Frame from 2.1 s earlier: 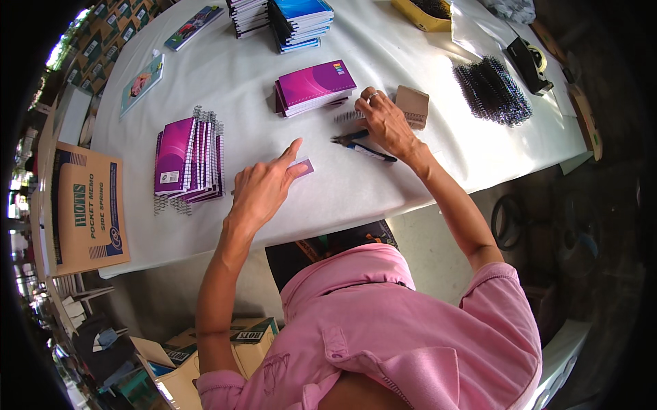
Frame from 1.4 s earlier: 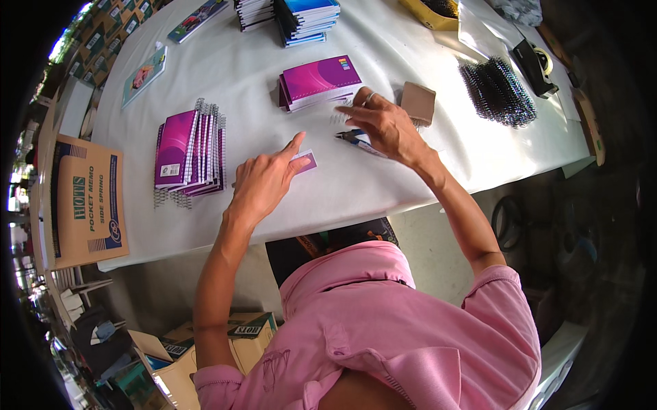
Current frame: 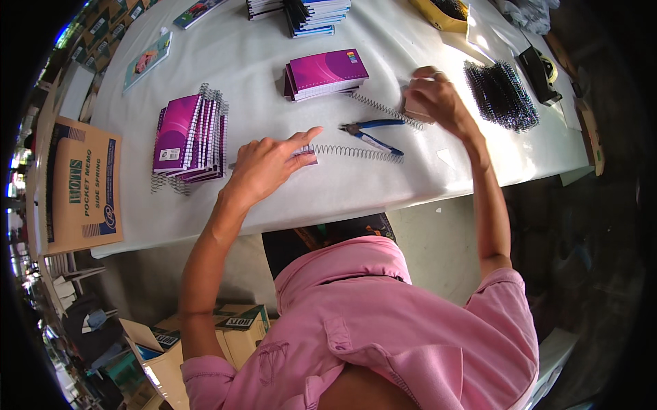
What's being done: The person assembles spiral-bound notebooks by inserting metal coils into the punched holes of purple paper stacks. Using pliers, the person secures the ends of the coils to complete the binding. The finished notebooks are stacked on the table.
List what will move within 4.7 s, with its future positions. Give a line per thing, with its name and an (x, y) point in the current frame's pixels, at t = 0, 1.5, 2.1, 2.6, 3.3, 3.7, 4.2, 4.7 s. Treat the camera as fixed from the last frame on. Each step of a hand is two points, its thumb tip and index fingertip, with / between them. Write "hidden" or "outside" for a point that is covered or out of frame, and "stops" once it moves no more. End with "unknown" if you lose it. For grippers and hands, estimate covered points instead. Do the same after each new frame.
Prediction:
purple notebook: (287, 161) (287, 161) (286, 161) (285, 160) (290, 167) (291, 166) (290, 178) (285, 175)
metal spiral coil: (351, 152) (348, 144) (351, 128) (332, 141) (331, 130) (331, 127) (347, 174) (339, 170)
blue-handled pliers: (369, 133) (369, 133) (369, 133) (364, 133) (321, 161) (318, 158) (379, 149) (379, 149)
brown block: (420, 104) (421, 100) (421, 100) (421, 100) (421, 100) (421, 100) (420, 98) (318, 153)
left hand: (313, 159)/(317, 131) (305, 155)/(307, 128) (302, 157)/(303, 140) (304, 154)/(311, 123) (298, 154)/(300, 129) (299, 153)/(305, 120) (304, 189)/(316, 156) (304, 183)/(296, 124)
right hand: (406, 100)/(405, 85) (327, 155)/(310, 141) (322, 146)/(307, 137) (373, 146)/(367, 118) (313, 180)/(329, 148) (314, 170)/(334, 162) (409, 120)/(406, 91) (322, 151)/(314, 149)

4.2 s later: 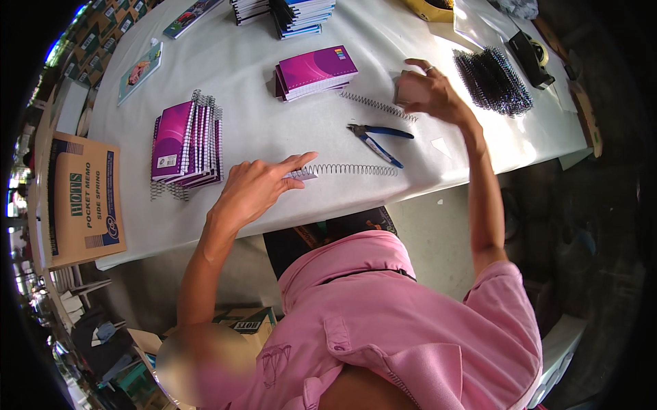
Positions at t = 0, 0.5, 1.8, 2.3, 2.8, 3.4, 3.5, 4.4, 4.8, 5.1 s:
purple notebook: (287, 176) (282, 173) (287, 179) (290, 179) (288, 176) (288, 174) (289, 174) (272, 141) (275, 139) (277, 140)
metal spiral coil: (344, 169) (336, 165) (340, 163) (328, 164) (313, 167) (300, 165) (299, 163) (283, 138) (291, 138) (294, 139)
blue-handled pliers: (375, 138) (375, 138) (375, 138) (375, 138) (375, 138) (375, 138) (375, 138) (367, 133) (308, 173) (309, 186)
brown block: (413, 90) (312, 148) (319, 128) (296, 154) (283, 151) (266, 152) (283, 136) (398, 84) stops
left hand: (302, 186)/(312, 154) (301, 181)/(290, 122) (289, 189)/(295, 157) (297, 185)/(285, 138) (287, 181)/(256, 119) (277, 179)/(242, 130) (273, 180)/(248, 134) (282, 166)/(263, 134) (292, 165)/(278, 133) (280, 170)/(276, 131)
right hand: (404, 112)/(399, 84) (317, 147)/(310, 146) (325, 131)/(320, 132) (312, 144)/(305, 149) (291, 150)/(294, 149) (274, 151)/(283, 150) (295, 129)/(300, 133) (375, 143)/(369, 126) (317, 184)/(309, 166) (312, 173)/(307, 175)

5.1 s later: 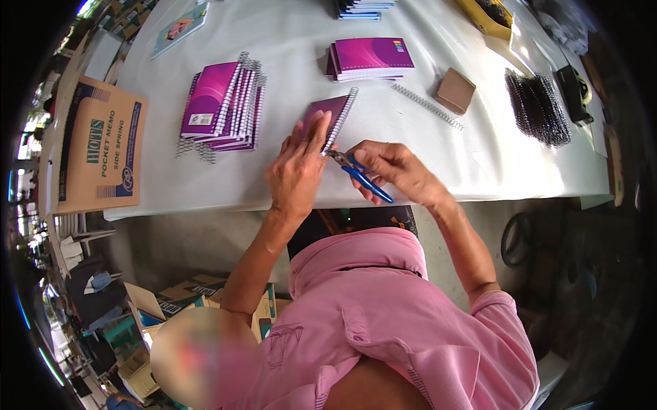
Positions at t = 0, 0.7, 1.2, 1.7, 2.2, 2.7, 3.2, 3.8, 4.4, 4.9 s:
purple notebook: (324, 119) (210, 55) (212, 95) (204, 93) stops
purple notebook: (374, 54) (374, 54) (376, 55) (359, 38) (313, 149) (312, 142) (316, 143) (315, 142) (317, 147) (319, 146)
metal spiral coil: (340, 121) (195, 46) (233, 95) (224, 97) stops
metal spiral coil: (428, 107) (428, 107) (428, 107) (428, 107) (426, 92) (377, 121) (378, 119) (379, 115) (379, 108) (386, 104)
blue-handled pliers: (357, 172) (405, 125) stops
left hand: (321, 150)/(327, 109) (147, 79)/(174, 40) (200, 83)/(182, 66) (307, 86)/(267, 53) (312, 154)/(316, 136) (322, 136)/(325, 110) (323, 131)/(323, 108) (323, 133)/(324, 106) (325, 131)/(324, 107) (323, 139)/(323, 112)
right hand: (357, 160)/(349, 160) (235, 79)/(227, 55) (390, 42)/(408, 35) (390, 48)/(392, 51) (413, 92)/(418, 82) (360, 133)/(351, 119) (355, 128)/(349, 116) (354, 128)/(354, 115) (354, 125)/(350, 113) (355, 122)/(353, 111)

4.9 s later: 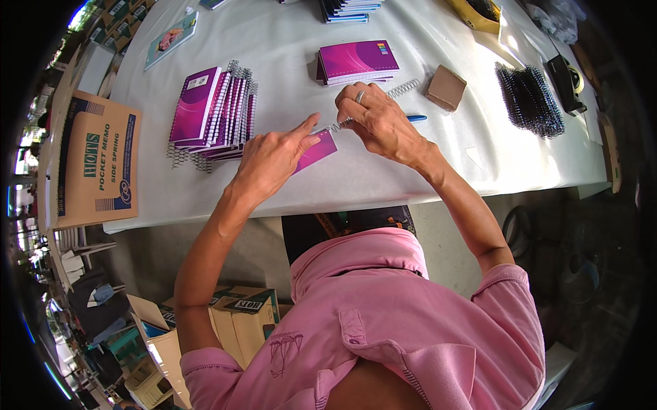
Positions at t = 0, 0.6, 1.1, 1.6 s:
metal spiral coil: (375, 106) (413, 99) (385, 128) (375, 133)
left hand: (314, 144)/(313, 117) (327, 160)/(329, 128) (323, 153)/(330, 121) (321, 151)/(326, 118)
right hand: (345, 125)/(342, 115) (416, 118)/(420, 102) (363, 132)/(359, 124) (356, 137)/(355, 131)

